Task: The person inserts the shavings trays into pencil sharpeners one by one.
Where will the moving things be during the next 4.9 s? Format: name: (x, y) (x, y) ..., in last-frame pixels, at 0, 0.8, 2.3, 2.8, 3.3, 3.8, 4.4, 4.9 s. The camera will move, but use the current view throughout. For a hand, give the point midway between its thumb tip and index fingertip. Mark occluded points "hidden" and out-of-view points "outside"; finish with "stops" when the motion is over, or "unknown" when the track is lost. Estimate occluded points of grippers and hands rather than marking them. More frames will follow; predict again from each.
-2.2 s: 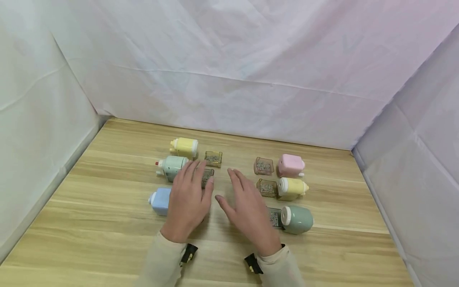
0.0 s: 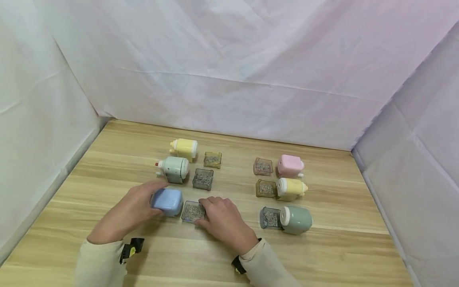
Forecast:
clear shavings tray: (193, 212) (190, 208) (186, 208) (184, 208) (184, 207) (182, 207) stops
right hand: (197, 213) (193, 209) (183, 201) (195, 218) (191, 219) (189, 218) (185, 217) (183, 216)

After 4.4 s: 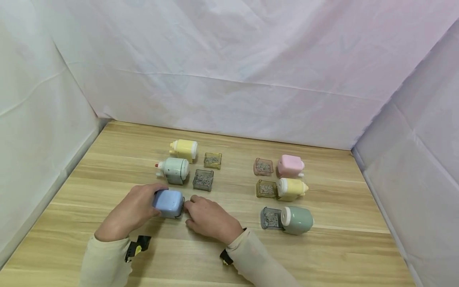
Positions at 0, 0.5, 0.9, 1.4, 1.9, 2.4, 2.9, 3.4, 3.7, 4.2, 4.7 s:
left hand: (163, 205) (163, 204) (163, 204) (170, 205) (174, 188) (177, 180) (175, 173) (167, 171) (166, 169) stops
right hand: (185, 218) (184, 217) (185, 217) (195, 205) (204, 185) (207, 173) (205, 177) stops

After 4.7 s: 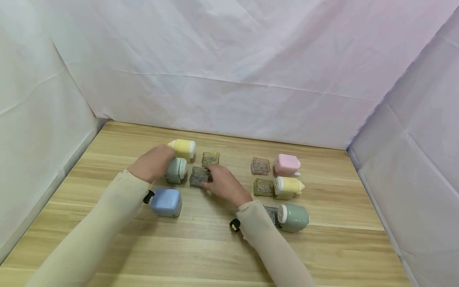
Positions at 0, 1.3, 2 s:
smoky gray-green shavings tray: (199, 177) (189, 173) (187, 175)
right hand: (201, 175) (183, 176) (194, 177)

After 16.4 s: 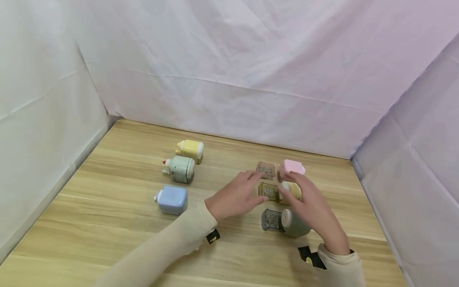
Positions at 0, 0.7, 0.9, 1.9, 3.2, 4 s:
left hand: (266, 186) (274, 217) (273, 220) (268, 224) (278, 228) (283, 226)
right hand: (281, 182) (298, 199) (298, 199) (297, 221) stops

